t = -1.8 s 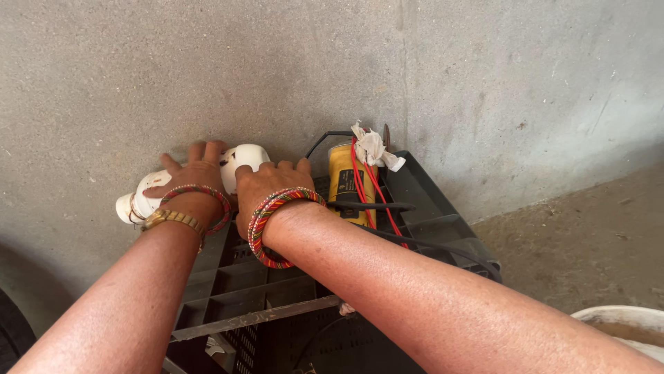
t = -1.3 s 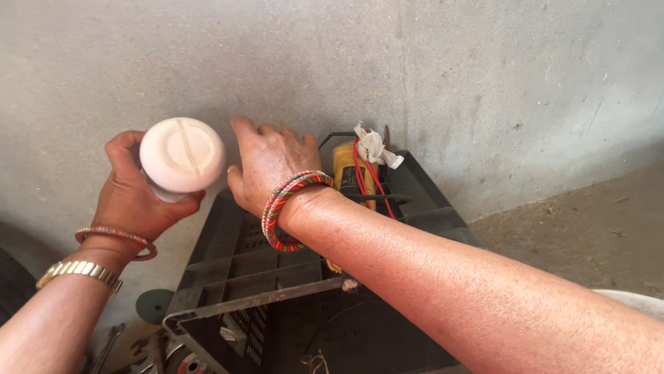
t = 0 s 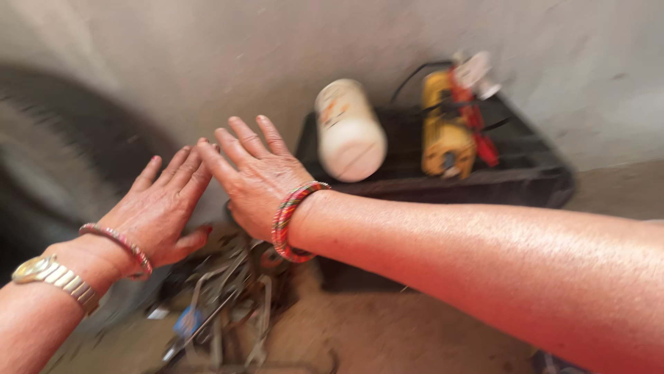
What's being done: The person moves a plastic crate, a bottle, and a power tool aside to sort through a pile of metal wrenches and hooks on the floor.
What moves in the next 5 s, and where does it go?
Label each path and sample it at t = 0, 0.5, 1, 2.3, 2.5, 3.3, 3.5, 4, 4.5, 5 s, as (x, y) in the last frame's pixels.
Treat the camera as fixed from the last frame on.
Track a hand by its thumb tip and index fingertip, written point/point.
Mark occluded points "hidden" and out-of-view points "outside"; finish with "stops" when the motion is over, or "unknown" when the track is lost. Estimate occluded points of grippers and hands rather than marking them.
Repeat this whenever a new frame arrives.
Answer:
long hooked metal crank rod: (249, 366) (249, 366) (249, 366) (232, 358) (240, 360) (205, 354) (174, 355) (146, 338) (178, 360) outside
left hand: (205, 235)/(213, 149) (115, 318)/(108, 234) (129, 347)/(108, 280) outside/(210, 347) outside/(220, 358) outside/(178, 357) outside/(146, 362) (79, 369)/outside outside/(127, 368) outside
right hand: (241, 198)/(206, 140) (161, 297)/(104, 254) (154, 327)/(119, 289) outside/(239, 356) (244, 369)/(240, 355) (191, 373)/(205, 356) outside/(174, 358) (142, 358)/(159, 336) outside/(171, 361) outside

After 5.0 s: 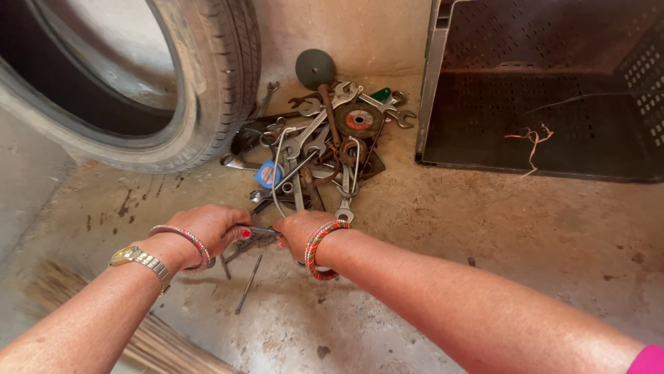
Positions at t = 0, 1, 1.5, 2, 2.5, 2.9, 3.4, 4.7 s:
long hooked metal crank rod: (290, 235) (308, 237) stops
left hand: (245, 234)/(250, 226) (237, 219)/(263, 166) (244, 217)/(281, 163) (235, 218)/(276, 166) (286, 180)/(295, 104) (428, 111)/(383, 37) (487, 106)/(396, 56) (416, 99)/(389, 13)
right hand: (281, 243)/(282, 237) (275, 234)/(273, 185) (282, 227)/(286, 170) (287, 229)/(287, 174) (336, 174)/(373, 120) (411, 99)/(454, 100) (412, 101)/(431, 107) (364, 118)/(366, 125)

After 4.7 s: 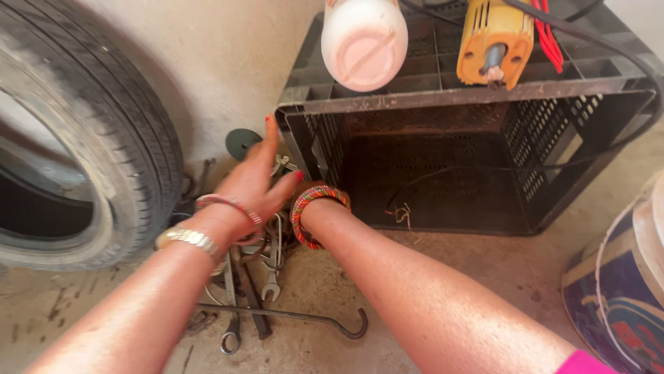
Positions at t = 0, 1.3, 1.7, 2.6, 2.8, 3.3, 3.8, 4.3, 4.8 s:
short rusty metal bar: (250, 189) (250, 189) (250, 189) (250, 189) (250, 189) (250, 189) (253, 216) (237, 246) (231, 263)
curved wire bucket handle: (201, 305) (201, 305) (201, 305) (201, 305) (201, 305) (201, 305) (201, 305) (201, 305) (204, 334)
grinding disc with orange label: (276, 192) (276, 192) (276, 192) (276, 192) (276, 192) (281, 200) (287, 215) (268, 227) (256, 236)
large silver open-ended wrench: (229, 197) (229, 197) (229, 197) (229, 197) (229, 197) (242, 203) (247, 243) (251, 261) (255, 280)
left hand: (300, 178)/(265, 111) (213, 266)/(222, 213) (219, 275)/(233, 232) (216, 248)/(200, 205) (226, 230)/(210, 190) (252, 233)/(243, 207) (220, 253)/(243, 230) (224, 262)/(235, 255) (218, 258)/(230, 270)
right hand: (276, 189)/(284, 192) (244, 262)/(250, 236) (240, 282)/(236, 256) (235, 243)/(233, 207) (238, 240)/(243, 185) (252, 254)/(249, 211) (263, 269)/(257, 239) (261, 288)/(258, 261) (276, 289)/(272, 281)

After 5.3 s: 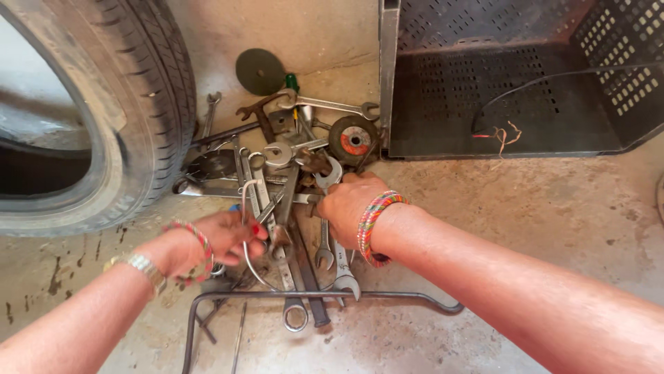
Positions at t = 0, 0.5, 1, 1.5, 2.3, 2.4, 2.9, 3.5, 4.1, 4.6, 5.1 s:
short rusty metal bar: (322, 208) (287, 195) (239, 178) (257, 187) (232, 197) (218, 207) (68, 290) (133, 189) (97, 168) outside (159, 147)
curved wire bucket handle: (290, 294) (280, 289) (272, 290) stops
large silver open-ended wrench: (337, 231) (329, 234) (306, 246) stops
heavy rusty ring spanner: (337, 177) (358, 189) (352, 194) stops
left hand: (253, 233)/(262, 238) (241, 224)/(241, 237) (240, 212)/(249, 222) (264, 201)/(272, 196) (252, 218)/(247, 210) (246, 224)/(233, 217) (98, 272)/(90, 254) (209, 193)/(184, 167) (205, 149)/(219, 149) (172, 115)/(195, 123) (187, 171)/(198, 177)
right hand: (341, 225)/(330, 217) (320, 220)/(304, 195) (236, 168)/(244, 153) (258, 196)/(264, 184) (250, 180)/(263, 186) (241, 194)/(258, 200) (202, 253)/(230, 263) (213, 239)/(222, 228) (226, 202)/(227, 168) (229, 163)/(214, 119) (283, 203)/(254, 184)

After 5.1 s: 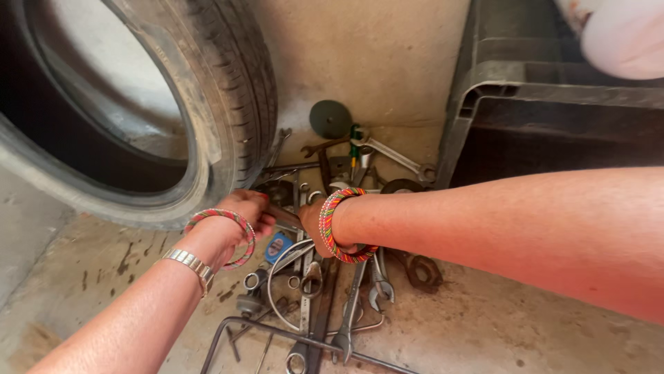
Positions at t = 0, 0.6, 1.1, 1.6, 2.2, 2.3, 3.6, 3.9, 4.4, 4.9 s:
short rusty metal bar: (282, 216) (304, 326) stops
curved wire bucket handle: (311, 332) (311, 332) (326, 227) (320, 237) (311, 260) (306, 259) (297, 235) (298, 187) (303, 138) (399, 183)
large silver open-ended wrench: (353, 296) (353, 296) (353, 296) (353, 296) (353, 296) (353, 296) (353, 296) (289, 253) (301, 258) (301, 258)
left hand: (264, 197)/(271, 202) (320, 216)/(310, 205) (310, 243)/(303, 220) (305, 250)/(309, 249) (292, 270)/(287, 284) (283, 271)/(281, 283) (252, 262)/(256, 267) (262, 198)/(269, 189) (233, 184)/(243, 182) (319, 255)/(330, 265)
right hand: (343, 247)/(318, 221) (357, 234)/(338, 215) (391, 256)/(358, 241) (394, 253)/(366, 248) (340, 269)/(326, 259) (342, 267)/(327, 257) (352, 260)/(343, 259) (336, 213)/(337, 219) (342, 180)/(342, 188) (438, 249)/(435, 250)

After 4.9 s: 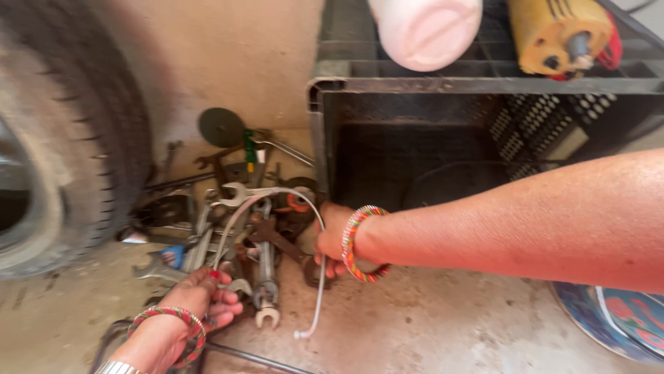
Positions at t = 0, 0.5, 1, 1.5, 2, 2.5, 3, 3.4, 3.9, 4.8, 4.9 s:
long hooked metal crank rod: (223, 351) (223, 351) (223, 351) (223, 351) (223, 351) (223, 351) (223, 351) (223, 351) (223, 351) (181, 335) (188, 334)
curved wire bucket handle: (280, 190) (361, 186) (363, 139) (381, 127) (381, 127) (381, 127) (381, 127) (381, 127) (381, 127) hidden hidden
heavy rusty ring spanner: (290, 249) (290, 249) (290, 249) (290, 249) (290, 249) (290, 249) (290, 249) (271, 248) (248, 235) (242, 238) (242, 238)
left hand: (212, 275)/(226, 283) (301, 241)/(308, 248) (341, 179)/(345, 174) (329, 214)/(334, 205) (323, 222)/(333, 213) (313, 225)/(322, 216) (280, 225)/(291, 215) (238, 243)/(249, 230) (218, 240)/(229, 229) (135, 335)/(148, 299) (141, 343)/(162, 298)
right hand: (319, 248)/(318, 249) (401, 235)/(401, 236) (401, 218)/(413, 173) (433, 313)/(401, 283) (431, 320)/(382, 283) (377, 293)/(358, 275) (339, 271)/(319, 252) (308, 272)/(290, 256) (263, 265)/(253, 258) (203, 327)/(199, 301) (203, 342)/(205, 311)

